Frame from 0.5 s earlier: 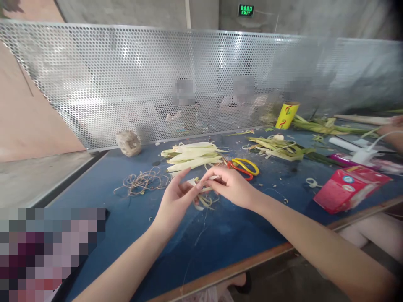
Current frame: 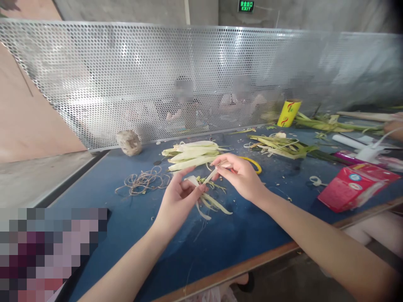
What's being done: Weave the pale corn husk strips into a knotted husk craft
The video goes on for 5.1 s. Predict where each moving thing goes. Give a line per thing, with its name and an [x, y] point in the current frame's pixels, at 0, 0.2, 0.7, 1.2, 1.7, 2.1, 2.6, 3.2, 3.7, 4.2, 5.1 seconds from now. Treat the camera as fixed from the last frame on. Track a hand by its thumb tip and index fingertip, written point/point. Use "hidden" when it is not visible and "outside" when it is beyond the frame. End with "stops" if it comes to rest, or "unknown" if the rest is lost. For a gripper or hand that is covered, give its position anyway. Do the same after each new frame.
knotted pale corn husk strips: [203, 185] [205, 186] [207, 187] [209, 184] [209, 184] [210, 181] [209, 185] [208, 186] [209, 182] [206, 188] [200, 186]
left hand: [207, 185]/[196, 169] [210, 190]/[193, 165] [205, 191]/[190, 162] [206, 193]/[195, 160] [201, 192]/[195, 164] [205, 193]/[195, 164] [201, 179]/[179, 160] [201, 180]/[183, 163] [209, 194]/[192, 166] [213, 195]/[187, 160] [208, 190]/[190, 161]
right hand: [216, 169]/[213, 165] [215, 166]/[213, 161] [205, 194]/[203, 183] [205, 191]/[203, 182] [206, 192]/[206, 189] [207, 185]/[207, 183] [205, 188]/[207, 190] [205, 190]/[210, 193] [207, 187]/[211, 186] [209, 182]/[206, 186] [213, 189]/[205, 176]

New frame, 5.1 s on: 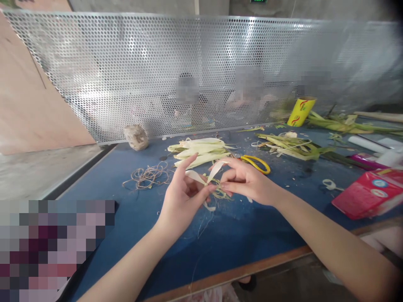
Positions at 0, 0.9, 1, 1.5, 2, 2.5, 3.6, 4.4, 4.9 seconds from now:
knotted pale corn husk strips: [207, 184] [215, 188] [215, 188] [215, 185] [216, 184] [218, 183] [218, 180] [217, 188] [217, 189]
left hand: [216, 188]/[198, 157] [220, 191]/[204, 160] [221, 192]/[202, 160] [220, 192]/[193, 155] [212, 186]/[189, 153] [211, 181]/[183, 153] [221, 200]/[190, 158] [219, 193]/[193, 158] [219, 195]/[203, 161]
right hand: [221, 188]/[213, 173] [221, 171]/[226, 178] [219, 176]/[221, 180] [217, 190]/[214, 179] [213, 185]/[208, 190] [215, 178]/[216, 193] [214, 183]/[215, 185] [215, 186]/[215, 181] [217, 182]/[220, 185]

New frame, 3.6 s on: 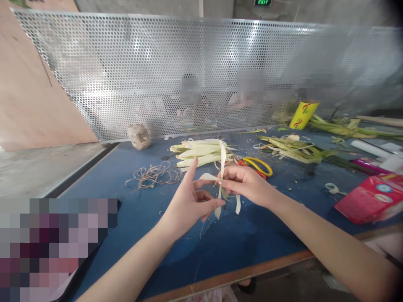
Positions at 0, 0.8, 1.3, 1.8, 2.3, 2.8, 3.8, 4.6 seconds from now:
knotted pale corn husk strips: [221, 181] [220, 189] [221, 190] [219, 193] [217, 191] [215, 188] [219, 188] [221, 189]
left hand: [225, 201]/[194, 158] [222, 194]/[197, 159] [223, 196]/[207, 161] [224, 196]/[213, 160] [216, 195]/[205, 161] [213, 192]/[204, 159] [220, 196]/[200, 157] [217, 192]/[204, 157]
right hand: [217, 183]/[218, 186] [219, 187]/[219, 181] [221, 183]/[223, 185] [221, 178]/[226, 186] [219, 193]/[218, 184] [219, 196]/[219, 186] [221, 192]/[214, 176] [224, 184]/[223, 184]

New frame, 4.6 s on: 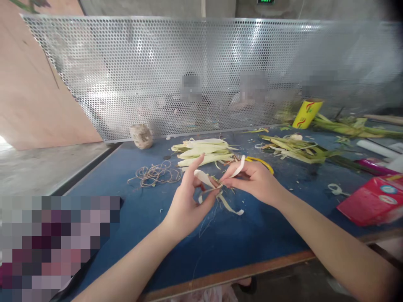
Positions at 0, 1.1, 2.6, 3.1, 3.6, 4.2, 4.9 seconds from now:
knotted pale corn husk strips: [219, 188] [217, 184] [219, 184] [216, 183] [220, 182] [225, 182] [220, 194]
left hand: [215, 191]/[203, 156] [216, 189]/[196, 154] [211, 189]/[210, 160] [208, 186]/[199, 155] [209, 188]/[212, 161] [218, 196]/[196, 155] [214, 185]/[183, 152]
right hand: [222, 183]/[222, 183] [221, 188]/[214, 181] [222, 189]/[218, 190] [218, 190]/[218, 187] [220, 187]/[216, 192] [222, 188]/[215, 189] [217, 203]/[211, 201]

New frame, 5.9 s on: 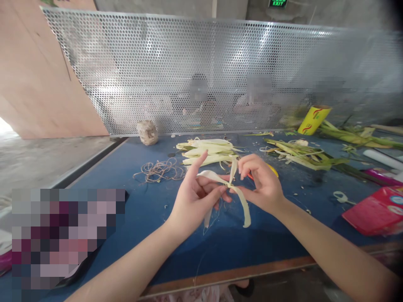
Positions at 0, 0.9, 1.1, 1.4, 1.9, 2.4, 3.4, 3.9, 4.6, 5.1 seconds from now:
knotted pale corn husk strips: [229, 185] [227, 188] [228, 187] [229, 188] [225, 191] [225, 189] [215, 177] [219, 178] stops
left hand: [229, 188]/[203, 152] [231, 193]/[209, 152] [229, 190]/[209, 153] [228, 189]/[212, 153] [228, 186]/[212, 159] [231, 192]/[216, 163] [217, 181]/[205, 159] [220, 182]/[208, 162] [224, 185]/[205, 156] [224, 185]/[206, 156]
right hand: [231, 188]/[240, 181] [235, 188]/[236, 190] [237, 188]/[239, 192] [237, 189]/[242, 193] [230, 175]/[227, 181] [230, 181]/[229, 184] [224, 189]/[226, 190] [219, 196]/[222, 195] [230, 181]/[229, 183] [226, 177]/[229, 178]

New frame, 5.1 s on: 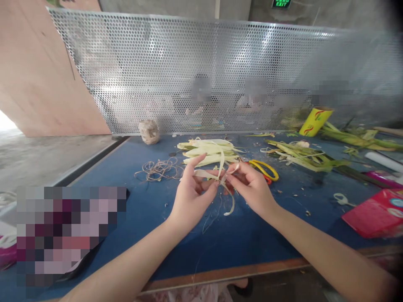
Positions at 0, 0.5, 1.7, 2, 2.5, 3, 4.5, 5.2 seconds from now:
knotted pale corn husk strips: [221, 180] [217, 179] [224, 186] [224, 186] [223, 185] [220, 187] [223, 182] [227, 194]
left hand: [223, 184]/[207, 156] [221, 181]/[203, 158] [225, 194]/[200, 157] [229, 195]/[203, 162] [227, 188]/[201, 163] [223, 187]/[202, 166] [228, 193]/[197, 162] [232, 195]/[213, 163]
right hand: [225, 177]/[229, 178] [227, 181]/[228, 164] [221, 181]/[225, 180] [225, 180]/[232, 180] [227, 182]/[228, 181] [227, 187]/[220, 189] [224, 188]/[223, 187] [228, 196]/[229, 192]

